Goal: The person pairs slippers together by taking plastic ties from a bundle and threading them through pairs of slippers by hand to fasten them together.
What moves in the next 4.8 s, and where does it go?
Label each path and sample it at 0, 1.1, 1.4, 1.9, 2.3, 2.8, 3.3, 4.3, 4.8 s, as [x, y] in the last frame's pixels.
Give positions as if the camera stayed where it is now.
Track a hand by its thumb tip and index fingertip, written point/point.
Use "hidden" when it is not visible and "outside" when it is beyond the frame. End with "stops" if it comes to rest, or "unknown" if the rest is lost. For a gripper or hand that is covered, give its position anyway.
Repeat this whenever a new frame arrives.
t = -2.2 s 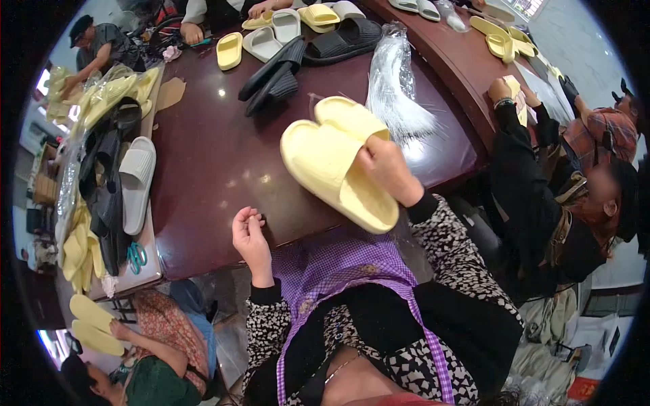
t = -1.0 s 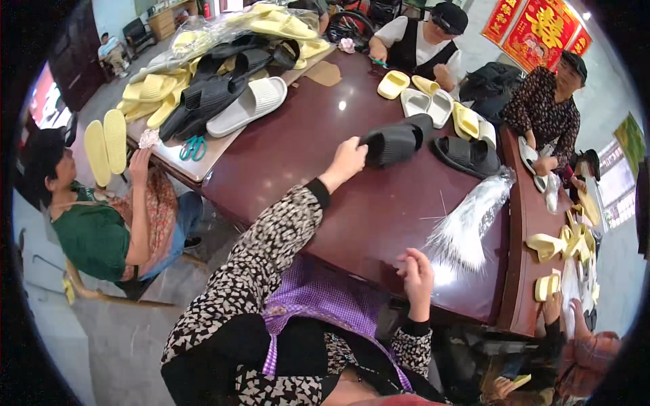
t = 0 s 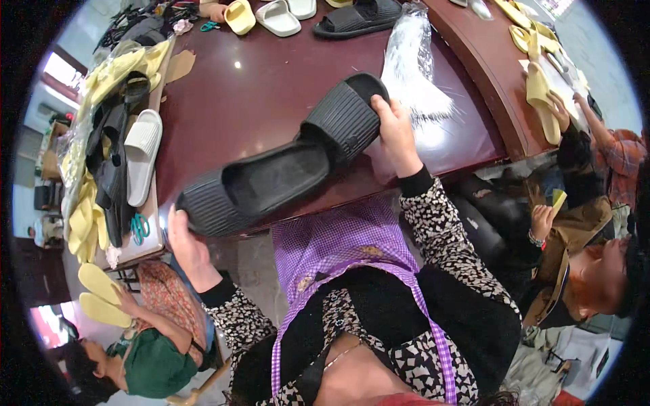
black slipper: [244, 193] [241, 144] [237, 143] [245, 142] [290, 183] stops
black slipper: [335, 127] [341, 169] stops
thin plastic tie: hidden hidden [353, 130] [350, 151] [377, 147] [412, 131] [317, 180] [314, 104] [289, 107]
left hand: [181, 211]/[182, 196] [262, 153]/[253, 138] [281, 138]/[258, 115] [276, 118]/[260, 107] [311, 115]/[304, 95] [350, 143]/[356, 142] [300, 195]/[297, 188] [294, 143]/[291, 144] [313, 150]/[310, 149]
right hand: [374, 98]/[366, 95] [366, 131]/[362, 127] [368, 124]/[366, 121] [361, 137]/[357, 133] [367, 131]/[367, 129] [449, 111]/[441, 104] [349, 111]/[344, 103] [322, 70]/[328, 69] [286, 83]/[283, 82]

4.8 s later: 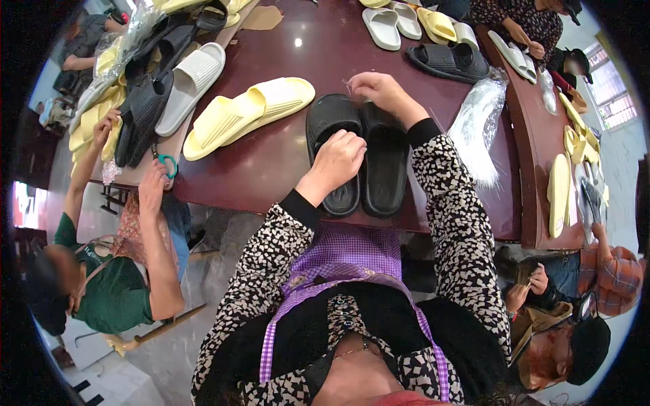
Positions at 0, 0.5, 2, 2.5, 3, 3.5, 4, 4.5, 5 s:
thin plastic tie: [355, 107] [380, 124] [375, 100] [376, 102] [375, 105] [376, 104] [376, 106] [378, 109] [369, 110]
left hand: [363, 150]/[361, 148] [369, 144]/[371, 137] [369, 101]/[372, 102] [368, 101]/[373, 105] [369, 102]/[374, 107] [367, 101]/[372, 107] [371, 104]/[374, 108] [375, 109]/[378, 112] [264, 109]/[256, 101]
right hand: [359, 88]/[356, 85] [384, 88]/[383, 87] [386, 105]/[385, 101] [386, 106]/[383, 103] [386, 108]/[384, 105] [386, 110]/[384, 106] [383, 112]/[383, 109] [383, 111]/[384, 109] [400, 136]/[398, 124]

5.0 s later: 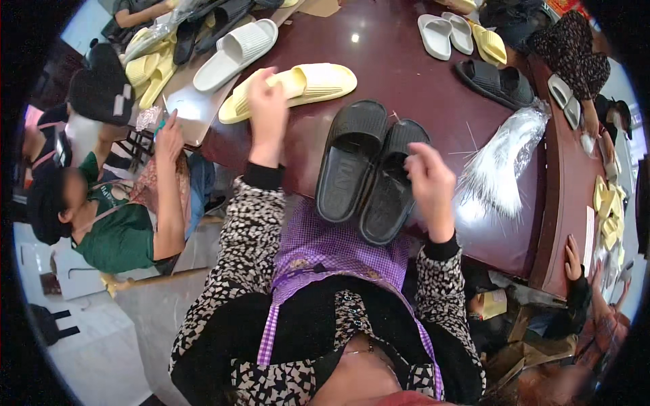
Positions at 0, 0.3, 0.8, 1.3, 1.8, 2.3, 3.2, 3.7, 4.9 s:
black slipper: [348, 160] [359, 155] [475, 150] [569, 112] stops
black slipper: [392, 183] [404, 175] [505, 178] [575, 154] stops
yellow slipper: [315, 83] [315, 83] [313, 82] [342, 40] [358, 74] [325, 118] [337, 108] stops
yellow slipper: [250, 100] [250, 100] [256, 104] [298, 77] [363, 114] [377, 180] [382, 187] [387, 152] [386, 128]
thin plastic tie: hidden hidden hidden hidden hidden hidden hidden [474, 176] [446, 197]
left hand: [280, 84]/[274, 72] [232, 95]/[227, 95] [234, 107]/[242, 104] [293, 123]/[293, 105] [306, 122]/[318, 125] [293, 99]/[302, 99] [330, 70]/[332, 64] [356, 220]/[370, 202] [433, 182]/[442, 181]
right hand: [419, 154]/[421, 141] [382, 148]/[394, 128] [510, 144]/[520, 129] [435, 120]/[434, 101] [386, 142]/[380, 124] [407, 194]/[398, 173] [494, 131]/[502, 124] [474, 176]/[483, 173] [459, 219]/[462, 216]

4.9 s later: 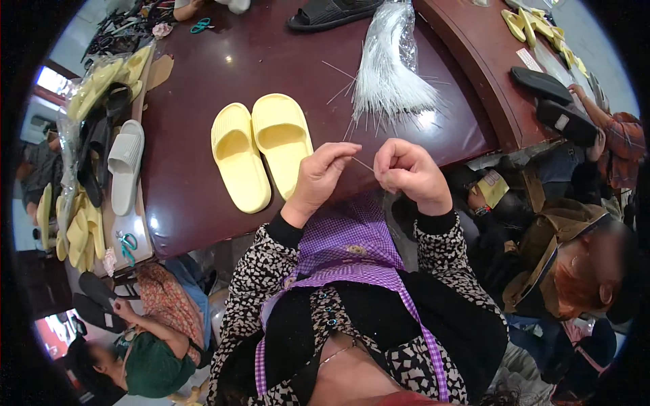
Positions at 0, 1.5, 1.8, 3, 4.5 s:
thin plastic tie: [364, 164] [279, 197] [330, 170] [294, 155] [297, 134]
left hand: [348, 159]/[354, 152] [271, 203]/[277, 197] [277, 206]/[280, 199] [289, 177]/[286, 178] [270, 179]/[268, 178]
right hand: [384, 174]/[384, 169] [287, 193]/[278, 188] [338, 156]/[327, 155] [304, 147]/[305, 141] [301, 96]/[303, 94]

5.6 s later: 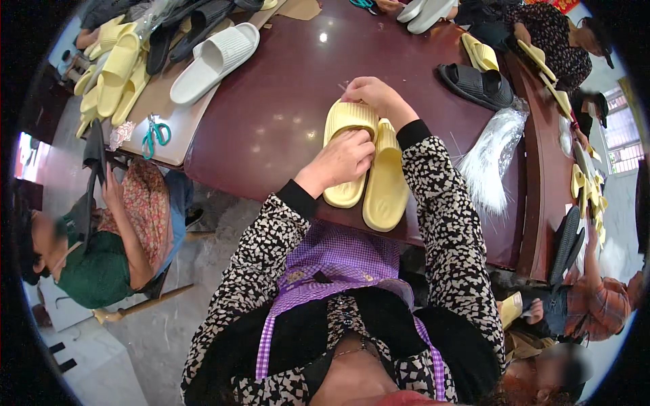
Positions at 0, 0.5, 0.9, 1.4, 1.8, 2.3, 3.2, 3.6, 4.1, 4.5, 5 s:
yellow slipper: [347, 147] [332, 129] [343, 129] [343, 129] [343, 129] [343, 129] [343, 129] [342, 133] [549, 130] [560, 122] [560, 122]
yellow slipper: [387, 177] [374, 141] [382, 141] [382, 141] [382, 141] [382, 141] [382, 141] [384, 145] [567, 144] [575, 148] [575, 148]
thin plastic tie: [360, 112] [365, 72] [375, 71] [375, 72] [373, 76] [374, 77] [382, 81] [389, 90] hidden hidden hidden
black slipper: hidden hidden [225, 106] [225, 106] [225, 106] [225, 106] [225, 106] [231, 103] [230, 106] [275, 95] [269, 114]
black slipper: hidden hidden [287, 85] [287, 85] [287, 85] [287, 85] [287, 85] [289, 93] [293, 92] [350, 82] [366, 105]
left hand: [368, 157]/[368, 153] [352, 81]/[355, 71] [367, 77]/[369, 76] [366, 74]/[369, 77] [366, 74]/[370, 79] [368, 77]/[371, 81] [266, 101]/[263, 89] [211, 112]/[200, 108] [207, 113]/[211, 111] [237, 107]/[249, 101] [217, 121]/[223, 117]
right hand: [348, 95]/[347, 96] [374, 72]/[372, 71] [387, 70]/[386, 67] [384, 80]/[383, 75] [383, 82]/[381, 78] [381, 84]/[380, 81] [393, 121]/[399, 109] [366, 120]/[373, 97] [565, 130]/[569, 120] [445, 100]/[441, 94] [410, 98]/[404, 96]

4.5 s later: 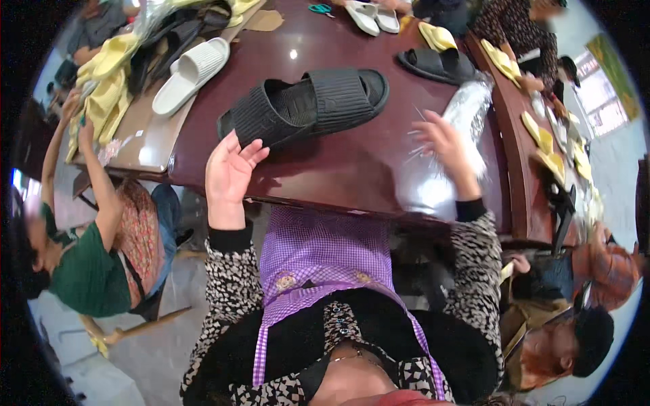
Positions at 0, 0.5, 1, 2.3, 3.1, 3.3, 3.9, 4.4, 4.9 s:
black slipper: [266, 118] [259, 133] [290, 132] [312, 120] stops
black slipper: [340, 99] [354, 118] [361, 145] stops
thin plastic tie: hidden hidden hidden [413, 120] [317, 112] [340, 114] [435, 139] [371, 196] [364, 151]
left hand: [231, 137]/[241, 128] [212, 152]/[214, 142] [267, 90]/[271, 79] [410, 104]/[411, 105] [254, 88]/[258, 87] [317, 96]/[321, 94] [391, 138]/[392, 134] [353, 201]/[353, 197] [346, 153]/[339, 153]
right hand: [432, 123]/[427, 112] [398, 116]/[391, 111] [412, 87]/[408, 83] [417, 130]/[424, 119] [428, 125]/[434, 114] [381, 129]/[381, 118] [453, 139]/[452, 134] [398, 172]/[396, 172] [387, 142]/[388, 139]

